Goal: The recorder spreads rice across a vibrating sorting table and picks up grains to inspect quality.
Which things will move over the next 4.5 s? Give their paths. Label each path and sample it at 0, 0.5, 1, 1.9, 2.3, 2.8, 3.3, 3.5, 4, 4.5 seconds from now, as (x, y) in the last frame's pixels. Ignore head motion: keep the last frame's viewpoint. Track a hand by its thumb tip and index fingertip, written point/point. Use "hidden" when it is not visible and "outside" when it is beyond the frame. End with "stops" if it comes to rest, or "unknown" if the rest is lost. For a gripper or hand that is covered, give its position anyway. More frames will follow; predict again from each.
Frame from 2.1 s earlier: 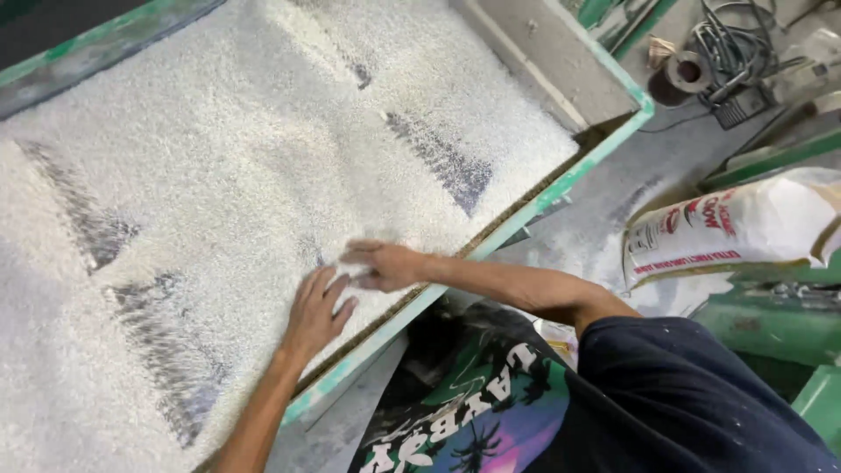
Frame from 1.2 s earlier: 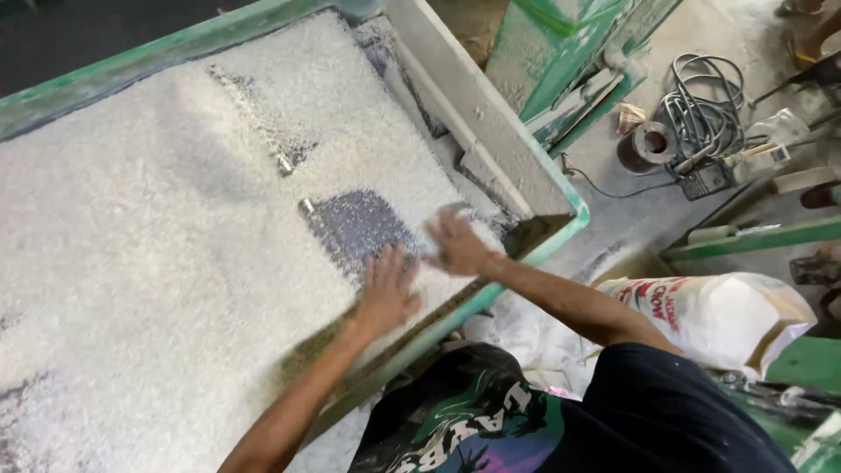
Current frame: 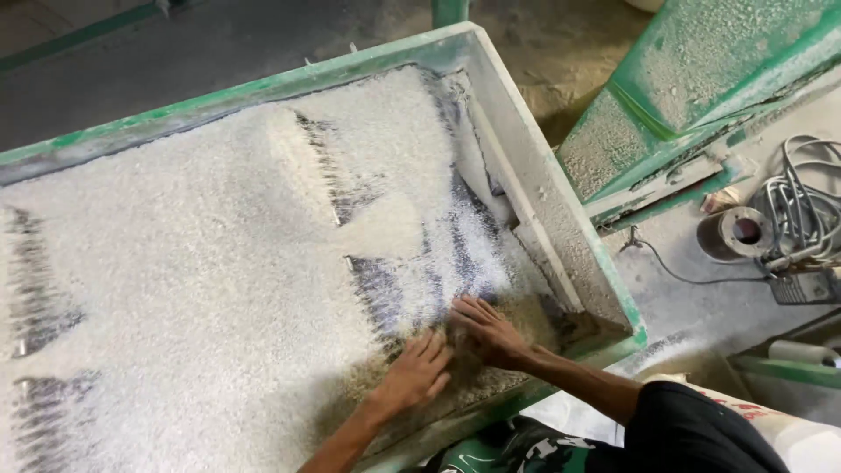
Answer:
white rice grains: (243, 269) (223, 261) (180, 294) (179, 322) (164, 361) (162, 313) (121, 389) (48, 422) (70, 367) (116, 355)
left hand: (443, 375)/(447, 348) (360, 386)/(369, 343) (270, 240)/(251, 198) (231, 270)/(192, 227) (263, 413)/(268, 365) (152, 356)/(154, 339) outside outside (75, 399)/(87, 339) (108, 329)/(71, 290)
right hand: (464, 339)/(452, 310) (357, 365)/(347, 318) (267, 230)/(257, 186) (221, 234)/(215, 186) (301, 444)/(274, 404) (255, 307)/(234, 304) (136, 469)/(125, 452) outside (80, 359)/outside (89, 321)/(64, 283)

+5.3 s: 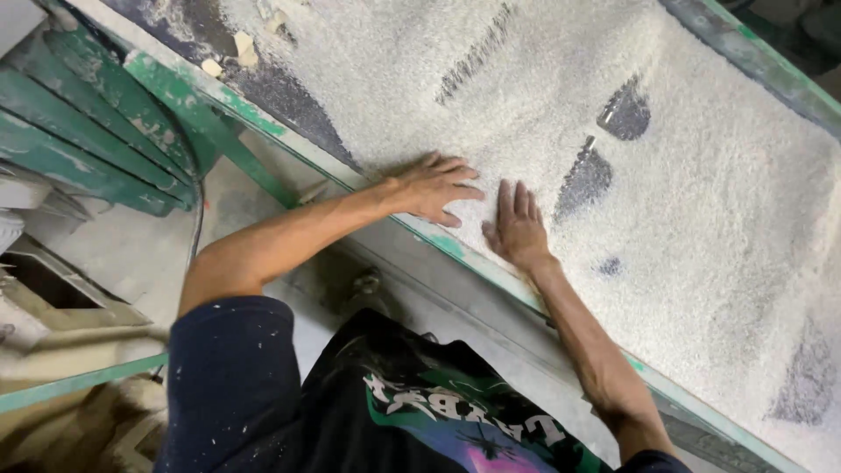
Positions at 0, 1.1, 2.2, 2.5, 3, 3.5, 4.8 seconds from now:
white rice grains: (552, 151) (515, 39) (495, 97) (477, 100) (485, 88) (480, 116) (489, 66)
left hand: (455, 226)/(485, 194) (463, 138)/(484, 86) (413, 65)/(428, 33) (339, 94)/(360, 68) (341, 150)/(365, 105) (469, 32)/(477, 16) outside
right hand: (482, 223)/(506, 181) (465, 152)/(469, 102) (437, 84)/(430, 24) (362, 131)/(368, 69) (354, 160)/(346, 107) (453, 56)/(485, 15) (380, 104)/(394, 76)

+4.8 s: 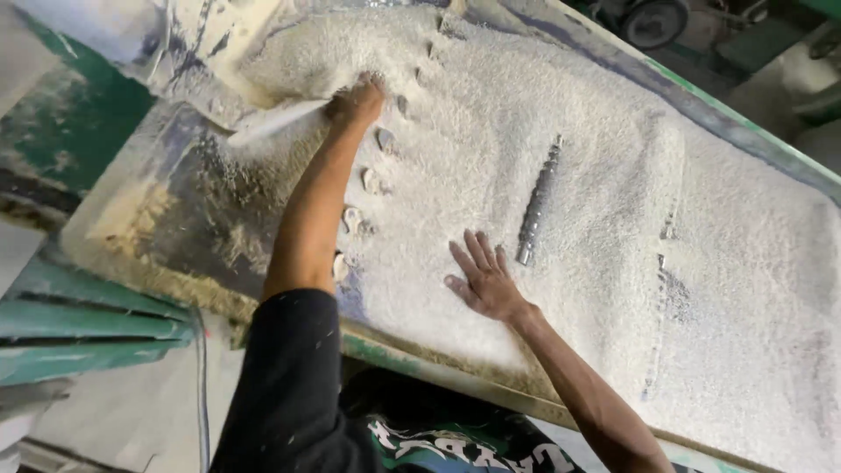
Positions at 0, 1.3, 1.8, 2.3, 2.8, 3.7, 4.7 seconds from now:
white rice grains: (539, 217) (507, 240) (497, 247) (439, 236) (466, 226) (506, 293) (578, 296)
left hand: (382, 82)/(372, 72) (330, 174)/(336, 150) (295, 325)/(292, 283) (297, 318)/(291, 287) (338, 339)/(352, 301) (417, 391)/(449, 353) (480, 246)/(481, 210)
right hand: (450, 281)/(451, 244) (432, 291)/(439, 255) (418, 294)/(396, 243) (436, 136)/(452, 118) (396, 264)/(397, 204) (440, 446)/(431, 400) (580, 429)/(601, 408)

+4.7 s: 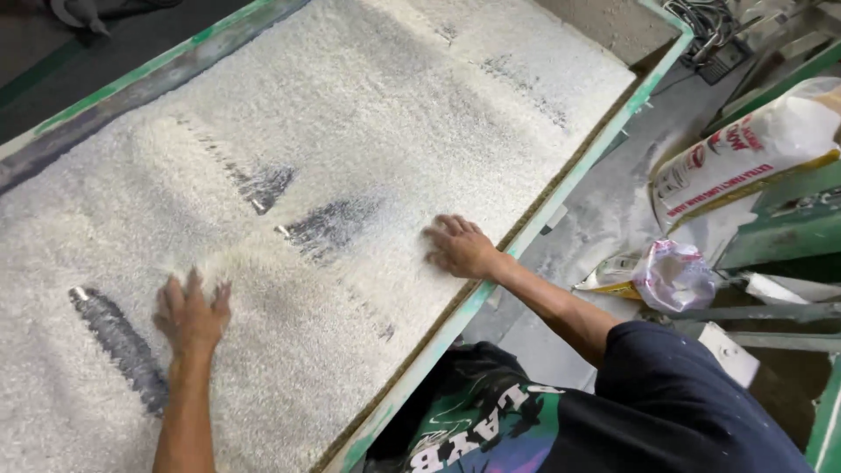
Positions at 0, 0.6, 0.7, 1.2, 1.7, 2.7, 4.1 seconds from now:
white rice grains: (315, 210) (278, 231) (292, 229) (300, 203) (329, 215) (334, 177) (283, 225)
left hand: (228, 288)/(194, 270) (181, 288)/(140, 265) (161, 266)/(130, 254) (446, 301)/(446, 267) (336, 154)/(306, 128) (419, 285)/(422, 244) (385, 283)/(367, 245)
right hand: (432, 260)/(426, 230) (465, 190)/(462, 152) (465, 194)/(463, 153) (450, 189)/(450, 141) (312, 105)/(301, 55) (438, 267)/(398, 236) (404, 249)/(373, 229)

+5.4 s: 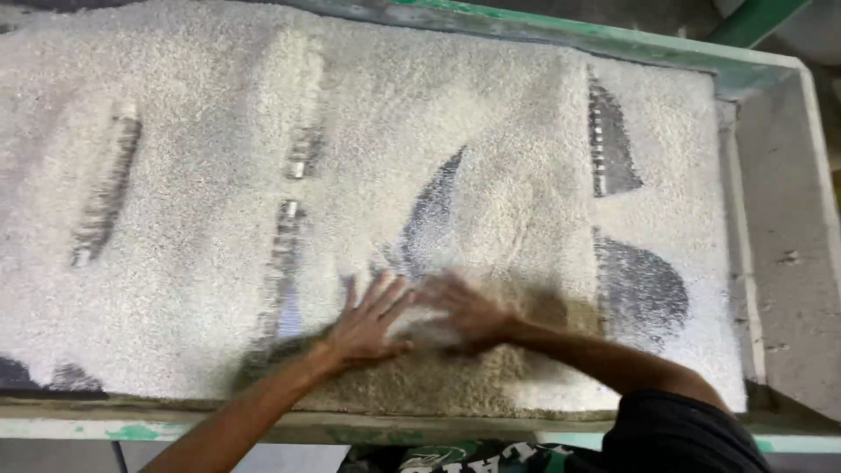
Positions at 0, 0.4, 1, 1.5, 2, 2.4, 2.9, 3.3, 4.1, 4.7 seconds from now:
white rice grains: (368, 210) (366, 223) (363, 234) (381, 232) (398, 251) (368, 255) (354, 227) (331, 252) (318, 231) (347, 243)
left hand: (410, 350)/(411, 290) (431, 227)/(412, 194) (433, 229)/(411, 197) (474, 387)/(505, 362) (417, 183)/(405, 152) (411, 353)/(399, 302) (439, 226)/(433, 190) (382, 318)/(380, 277) (348, 348)/(350, 281) (302, 382)/(305, 335)
right hand: (430, 355)/(407, 321) (426, 203)/(435, 173) (430, 208)/(429, 173) (502, 367)/(478, 331) (460, 163)/(483, 124) (395, 330)/(381, 283) (443, 210)/(448, 181) (395, 306)/(389, 263) (338, 171)/(299, 140) (323, 267)/(340, 261)

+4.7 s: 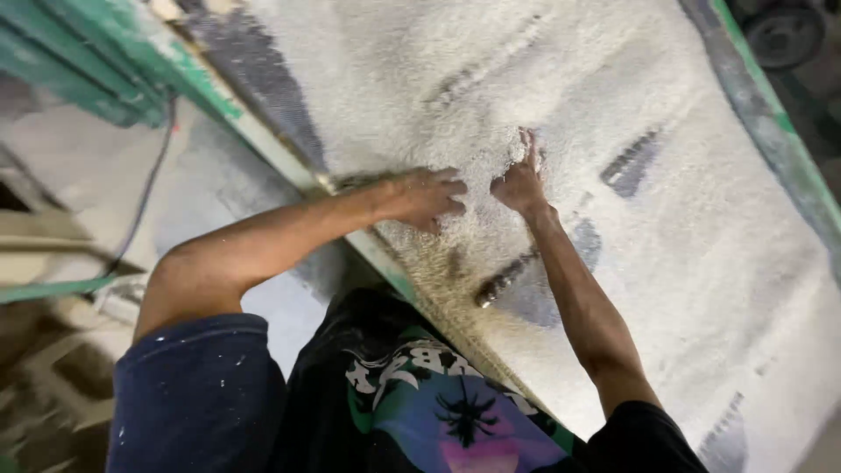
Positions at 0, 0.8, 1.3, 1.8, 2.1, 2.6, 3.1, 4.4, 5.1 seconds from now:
white rice grains: (552, 184) (535, 138) (492, 113) (451, 105) (458, 120) (439, 84) (456, 106) (485, 112) (468, 87)
left hand: (436, 241)/(466, 214) (397, 62)/(416, 55) (511, 8)/outside (440, 22)/outside (407, 48)/(421, 22) (336, 137)/(377, 113) outside (354, 50)/(408, 12) outside
right hand: (501, 181)/(512, 189) (375, 172)/(360, 107) (433, 62)/(464, 42) (409, 35)/(414, 51) (370, 83)/(379, 86) (420, 160)/(444, 135) (521, 117)/(571, 93) (358, 82)/(379, 25) (420, 7)/outside

